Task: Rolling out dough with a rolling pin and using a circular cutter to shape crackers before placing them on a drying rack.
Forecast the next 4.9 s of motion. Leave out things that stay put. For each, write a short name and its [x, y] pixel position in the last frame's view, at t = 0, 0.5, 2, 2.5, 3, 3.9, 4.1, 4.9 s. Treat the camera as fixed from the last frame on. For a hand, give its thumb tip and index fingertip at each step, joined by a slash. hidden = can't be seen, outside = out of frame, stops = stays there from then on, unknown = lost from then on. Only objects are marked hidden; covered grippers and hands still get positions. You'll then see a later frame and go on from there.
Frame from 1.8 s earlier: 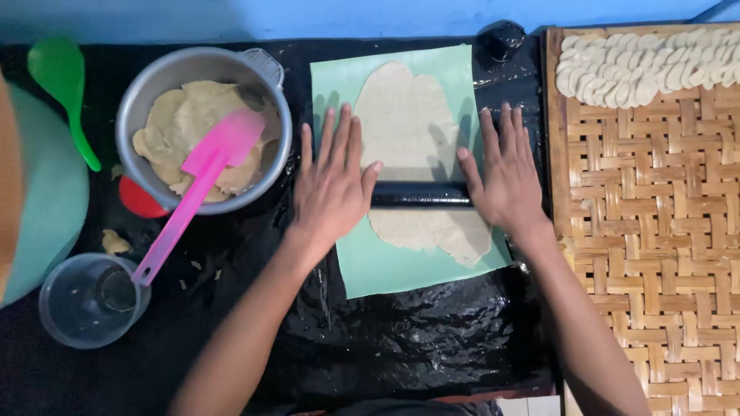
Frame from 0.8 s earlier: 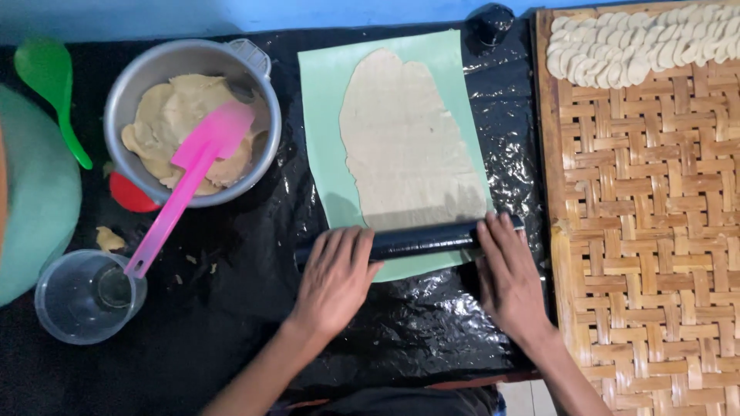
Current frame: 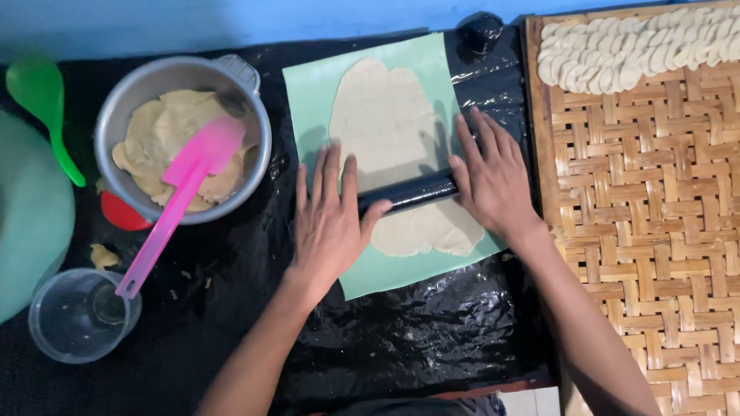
black rolling pin: [409, 194] [412, 252] [296, 149] stops
light green plastic mat: [391, 164] [391, 164] [427, 246] [432, 249] [422, 251] stops
rolled-out dough sheet: [397, 157] [395, 159] [439, 233] [434, 251] stops
small black round cutter: [481, 34] [481, 34] [481, 34] [495, 35] [466, 103] [371, 181] [373, 180] [410, 158]
left hand: [390, 210]/[352, 168] [392, 298]/[383, 260] [349, 168]/[326, 134] [345, 143]/[347, 128] [353, 142]/[353, 140] [357, 146]/[355, 146] stops
right hand: [453, 159]/[463, 117] [487, 274]/[493, 238] unknown

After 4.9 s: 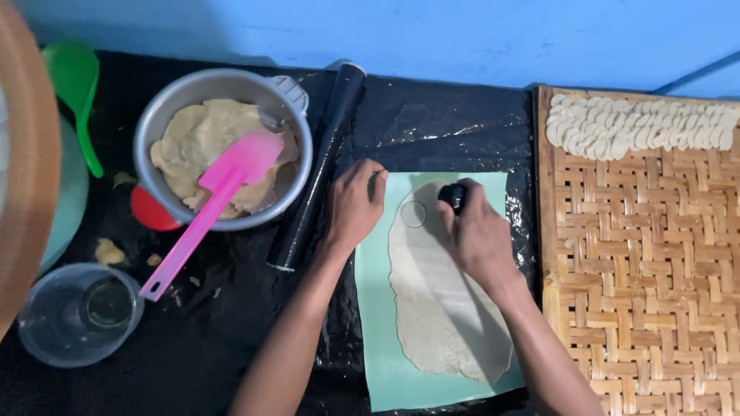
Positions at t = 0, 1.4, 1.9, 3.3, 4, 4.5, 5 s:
small black round cutter: [452, 196] [459, 223] [442, 224] [470, 212] [407, 244] [407, 242] [441, 260]
right hand: [433, 210]/[454, 194] [443, 231]/[469, 211] [426, 230]/[453, 217] [452, 218]/[481, 204] [393, 255]/[417, 236] [391, 251]/[419, 232] [428, 268]/[456, 245]

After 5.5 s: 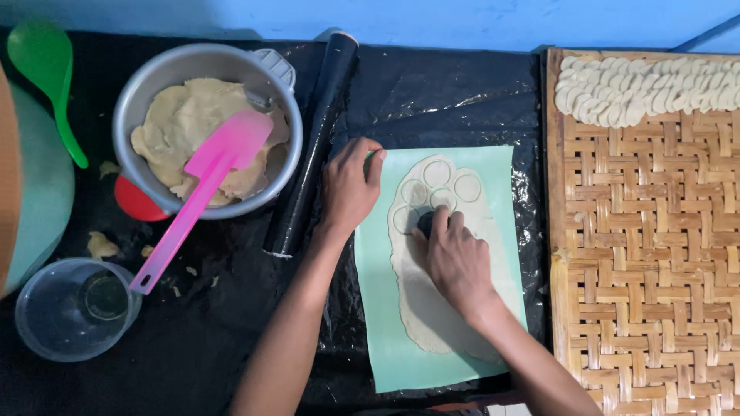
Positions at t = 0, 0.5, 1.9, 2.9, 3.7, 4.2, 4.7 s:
small black round cutter: [429, 224] [432, 241] [477, 227] [457, 226] [498, 227] [438, 259] [433, 253]
right hand: [417, 227]/[447, 218] [420, 247]/[448, 228] [464, 242]/[481, 211] [443, 230]/[469, 217] [486, 237]/[514, 216] [425, 277]/[448, 248] [420, 260]/[452, 243]

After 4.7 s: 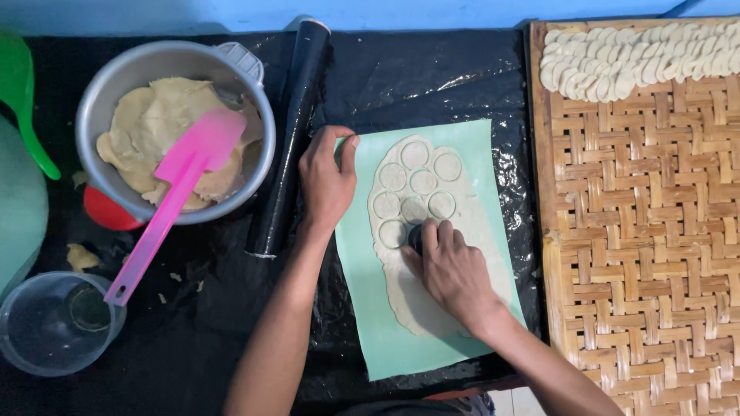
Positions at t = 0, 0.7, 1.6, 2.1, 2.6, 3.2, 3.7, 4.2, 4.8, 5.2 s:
light green plastic mat: [428, 247] [426, 249] [431, 248] [430, 249] [431, 248] [430, 248] [432, 251] [433, 248] [434, 251] [420, 208]
rolled-out dough sheet: [434, 240] [434, 240] [434, 240] [434, 240] [434, 240] [434, 240] [434, 240] [434, 240] [434, 240] [427, 203]
small black round cutter: [420, 238] [424, 237] [399, 259] [399, 258] [456, 231] [452, 233] [481, 218] [469, 205] [472, 203] [491, 205]
left hand: [354, 136]/[349, 134] [354, 137]/[349, 134] [356, 138]/[351, 136] [356, 137]/[350, 135] [356, 137]/[350, 135] [356, 138]/[351, 137] [357, 139]/[352, 138] [356, 139]/[351, 136] [362, 184]/[345, 174] [340, 143]/[338, 143]
right hand: [407, 245]/[438, 226] [411, 251]/[436, 233] [388, 272]/[413, 244] [395, 271]/[416, 243] [442, 242]/[466, 218] [438, 241]/[466, 222] [469, 228]/[493, 208] [456, 212]/[483, 198] [459, 205]/[487, 200] [479, 206]/[506, 188]

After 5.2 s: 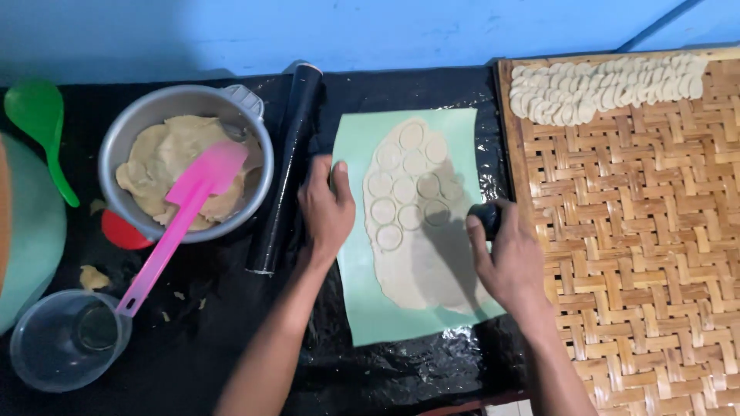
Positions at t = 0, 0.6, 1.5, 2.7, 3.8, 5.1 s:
light green plastic mat: [416, 223] [415, 207] [420, 207] stops
small black round cutter: [483, 218] [389, 248] [390, 248] [418, 230] [444, 232] [467, 210]
left hand: [341, 165]/[340, 165] [349, 146]/[344, 144] stops
right hand: [471, 219]/[497, 203] [378, 263]/[402, 238] [378, 257]/[406, 231] [404, 238]/[430, 223] [432, 236]/[461, 228] [451, 216]/[478, 207]

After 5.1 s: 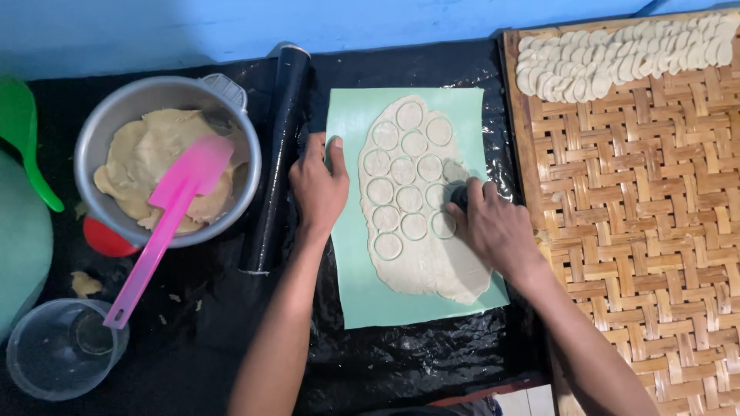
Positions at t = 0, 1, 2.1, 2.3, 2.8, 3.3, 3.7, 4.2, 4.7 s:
light green plastic mat: [412, 203] [411, 207] [411, 206] [410, 208] [413, 205] [413, 206] [415, 204] [404, 176] [409, 171]
rolled-out dough sheet: [421, 201] [421, 201] [421, 201] [421, 201] [421, 201] [421, 201] [424, 203] [409, 173] [414, 172]
small black round cutter: [461, 198] [478, 230] [427, 207] [409, 202] [407, 196] [407, 197] [464, 184] [412, 243] [387, 242]
left hand: [336, 141]/[332, 139] [336, 142]/[332, 141] [335, 143]/[331, 139] [336, 142]/[332, 142] [338, 143]/[333, 143] [340, 143]/[335, 143] [339, 138]/[335, 139] [331, 105]/[327, 108] [337, 104]/[331, 110]
right hand: [445, 205]/[473, 194] [464, 240]/[490, 218] [417, 220]/[443, 192] [399, 218]/[420, 188] [392, 205]/[422, 197] [392, 209]/[420, 197] [448, 188]/[472, 185] [403, 249]/[421, 223] [372, 254]/[396, 230]

